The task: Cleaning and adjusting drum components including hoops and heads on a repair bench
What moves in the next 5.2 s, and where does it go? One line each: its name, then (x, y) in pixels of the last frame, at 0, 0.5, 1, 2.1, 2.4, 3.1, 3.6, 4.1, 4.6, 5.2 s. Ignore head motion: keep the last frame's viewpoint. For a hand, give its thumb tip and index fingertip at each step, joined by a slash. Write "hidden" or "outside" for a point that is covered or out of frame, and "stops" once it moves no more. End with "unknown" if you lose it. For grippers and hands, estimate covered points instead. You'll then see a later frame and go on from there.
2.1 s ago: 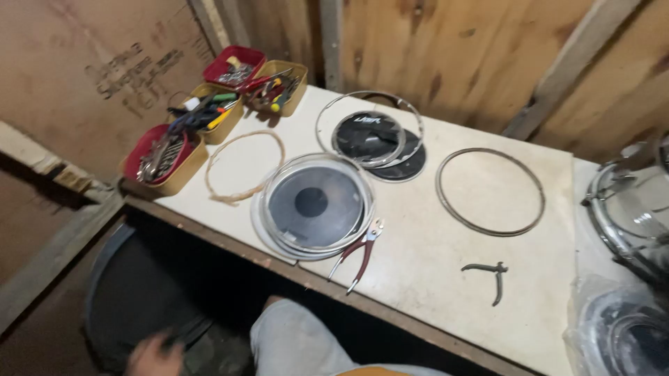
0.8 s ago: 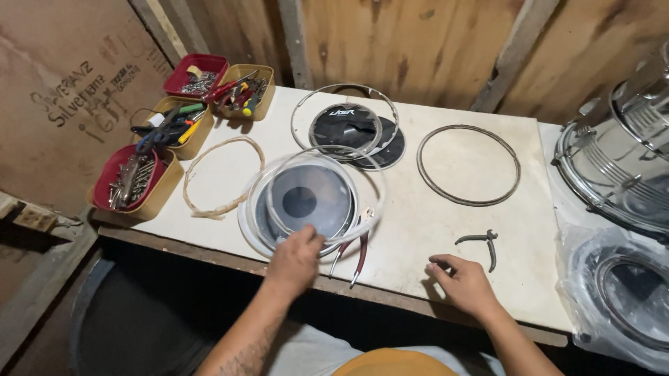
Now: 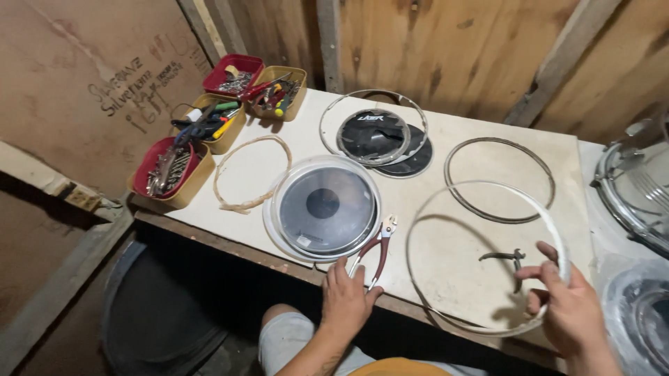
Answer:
thin metal drum hoop with white film remnant: (487, 258) (496, 259) (496, 263) (482, 261) (469, 262) (454, 258) (447, 264) (446, 260) (445, 259) (443, 253)
pliers with dark red handles: (376, 248) (379, 257) (368, 259) (276, 93) stops
left hand: (381, 287)/(363, 269) (376, 302)/(362, 271) (347, 283)/(354, 279) (244, 210)/(232, 204) (347, 268)/(341, 253) (389, 284)/(380, 304) (390, 293)/(388, 300) (392, 292)/(391, 302) (393, 290)/(392, 302) (389, 288)/(387, 298)
right hand: (545, 263)/(537, 246) (553, 258)/(545, 244) (551, 262)/(549, 253) (539, 259)/(542, 256) (525, 267)/(526, 265) (512, 276)/(509, 270) (505, 290)/(503, 278) stops

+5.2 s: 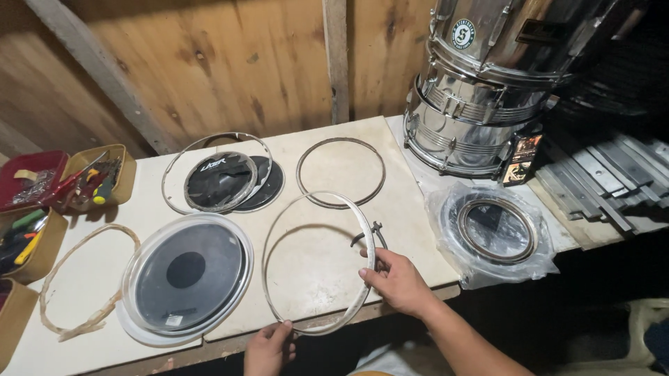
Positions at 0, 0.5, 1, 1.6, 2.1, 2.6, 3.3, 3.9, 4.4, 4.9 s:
thin metal drum hoop with white film remnant: (319, 262) (308, 254) (294, 257) (292, 263) (286, 265) (287, 263) (296, 261) (302, 253) (310, 262) (319, 258)
dark metal end nippers: (371, 234) (371, 234) (371, 234) (371, 234) (371, 234) (371, 234) (371, 234) (371, 234) (371, 234) (390, 226)
left hand: (288, 321)/(292, 330) (273, 315)/(272, 325) (258, 317)/(252, 320) (255, 324)/(247, 326) (249, 326)/(244, 331) (252, 325)/(246, 330) (258, 312)/(251, 316) (267, 305)/(262, 310) (268, 296)/(264, 300) (259, 319)/(257, 314)
right hand: (362, 272)/(361, 257) (363, 273)/(362, 260) (352, 284)/(353, 274) (349, 289)/(352, 279) (345, 289)/(348, 279) (346, 288)/(349, 276) (350, 277)/(353, 270) (360, 259)/(359, 258) (376, 255)/(381, 251) (403, 231)/(408, 233)

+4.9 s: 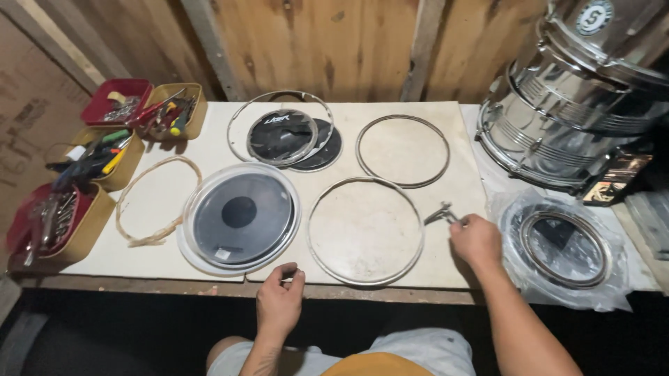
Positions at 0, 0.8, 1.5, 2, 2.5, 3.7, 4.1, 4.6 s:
thin metal drum hoop with white film remnant: (366, 231) (366, 231) (365, 231) (358, 225) (355, 218) (382, 212) (384, 213) (387, 212)
dark metal end nippers: (444, 216) (333, 283) (288, 237) (259, 246) (254, 249) (258, 257) stops
left hand: (300, 274)/(297, 269) (334, 294)/(342, 281) (305, 245)/(304, 237) (278, 252)/(279, 241) (266, 255)/(272, 242) (273, 278)/(285, 253) stops
right hand: (457, 225)/(461, 228) (378, 275)/(375, 269) (417, 225)/(422, 226) (420, 234)/(427, 225) (421, 245)/(429, 232) (447, 239)/(455, 227) stops

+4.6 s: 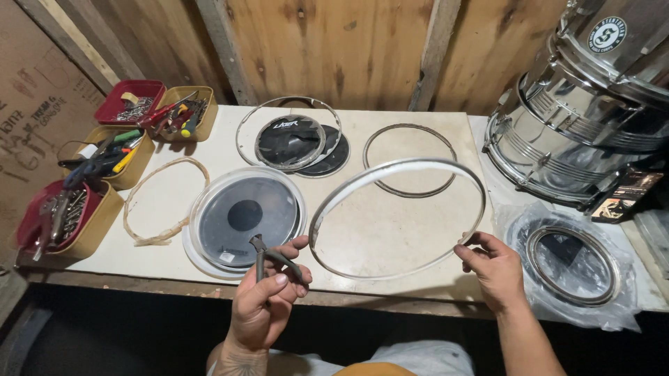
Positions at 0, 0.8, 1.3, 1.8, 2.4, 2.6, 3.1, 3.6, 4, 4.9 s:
thin metal drum hoop with white film remnant: (397, 219) (409, 249) (386, 262) (387, 270) (378, 277) (385, 264) (374, 267) (387, 251) (400, 191) (397, 212)
dark metal end nippers: (269, 258) (316, 272) (313, 274) (311, 267) (288, 257) (322, 268) (296, 274) (311, 275) (316, 281) (322, 291)
left hand: (283, 279)/(295, 254) (331, 294)/(337, 270) (334, 278)/(330, 277) (331, 270)/(328, 267) (309, 259)/(300, 254) (336, 273)/(328, 264) (322, 278)/(313, 270) (340, 280)/(326, 267) (335, 296)/(333, 267) (337, 300)/(340, 298)
right hand: (457, 249)/(464, 235) (464, 198)/(466, 193) (388, 245)/(384, 234) (363, 329)/(354, 307) (356, 322)/(347, 307) (365, 305)/(359, 291) (416, 278)/(423, 264) (445, 260)/(449, 250) (487, 188)/(486, 180) (470, 202)/(471, 195)

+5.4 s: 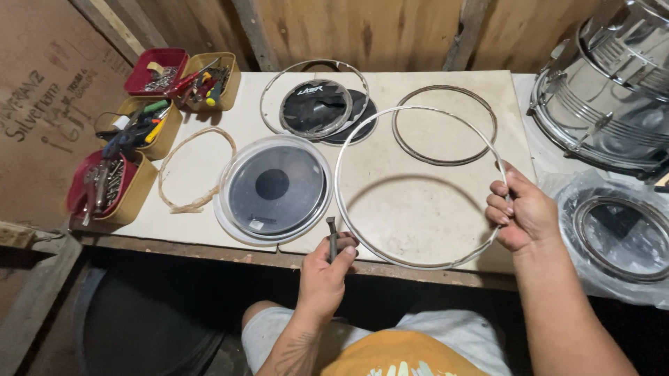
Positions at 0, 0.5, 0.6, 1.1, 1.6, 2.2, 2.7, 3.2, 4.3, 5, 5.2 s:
thin metal drum hoop with white film remnant: (421, 187) (417, 201) (417, 202) (418, 205) (421, 208) (421, 218) (424, 195) (406, 219) (401, 207) stops
dark metal end nippers: (333, 239) (326, 237) (326, 237) (325, 239) (332, 248) (349, 259) (341, 243) (338, 239) (350, 214) (357, 219) (357, 219)
yellow and black utility knife: (153, 133) (153, 133) (153, 133) (153, 133) (153, 133) (153, 133) (153, 133) (153, 133) (153, 133) (153, 133) (158, 118)
left hand: (350, 249)/(356, 245) (347, 244)/(349, 244) (347, 245)/(349, 245) (346, 248)/(347, 247) (356, 266)/(358, 260) (374, 279)/(381, 276) (370, 253)/(359, 260) (356, 242)/(360, 254) (354, 222)/(334, 211) (165, 140)/(151, 131) (158, 142)/(157, 142)
right hand: (502, 175)/(504, 167) (499, 191)/(498, 178) (502, 191)/(499, 179) (504, 192)/(502, 181) (505, 193)/(510, 191) (492, 196)/(488, 194) (512, 187)/(510, 177) (475, 209)/(474, 210) (421, 268)/(429, 251) (429, 270)/(436, 251) (429, 270)/(435, 250)

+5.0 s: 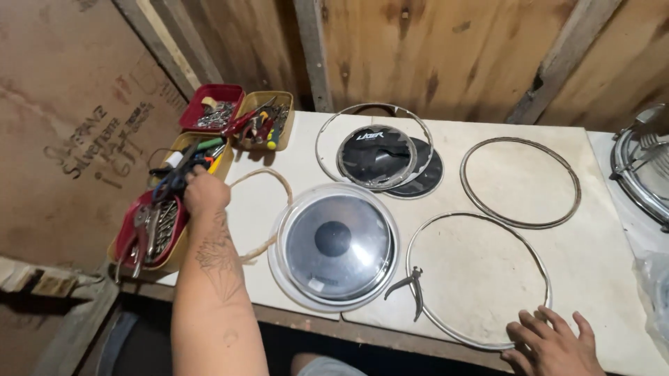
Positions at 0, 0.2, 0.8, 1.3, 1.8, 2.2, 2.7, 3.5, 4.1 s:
thin metal drum hoop with white film remnant: (479, 280) (479, 280) (479, 280) (479, 280) (471, 279) (500, 278) (573, 257) (556, 266) (524, 270)
yellow and black utility knife: (214, 165) (213, 163) (194, 154) (281, 258) (425, 302) (435, 311) (438, 295) (439, 302) (591, 324)
left hand: (215, 183)/(201, 173) (206, 183)/(204, 182) (178, 165)/(163, 159) (298, 280)/(295, 263) (416, 315)/(416, 299) (424, 313)/(425, 311) (433, 304)/(427, 296) (443, 312)/(430, 322) (545, 329)/(546, 310)
right hand: (504, 355)/(510, 330) (503, 354)/(509, 330) (501, 357)/(508, 334) (502, 353)/(508, 330) (539, 295)/(550, 287) (595, 270)/(579, 270) outside/(656, 251) outside/(650, 272) (647, 287)/(623, 289)

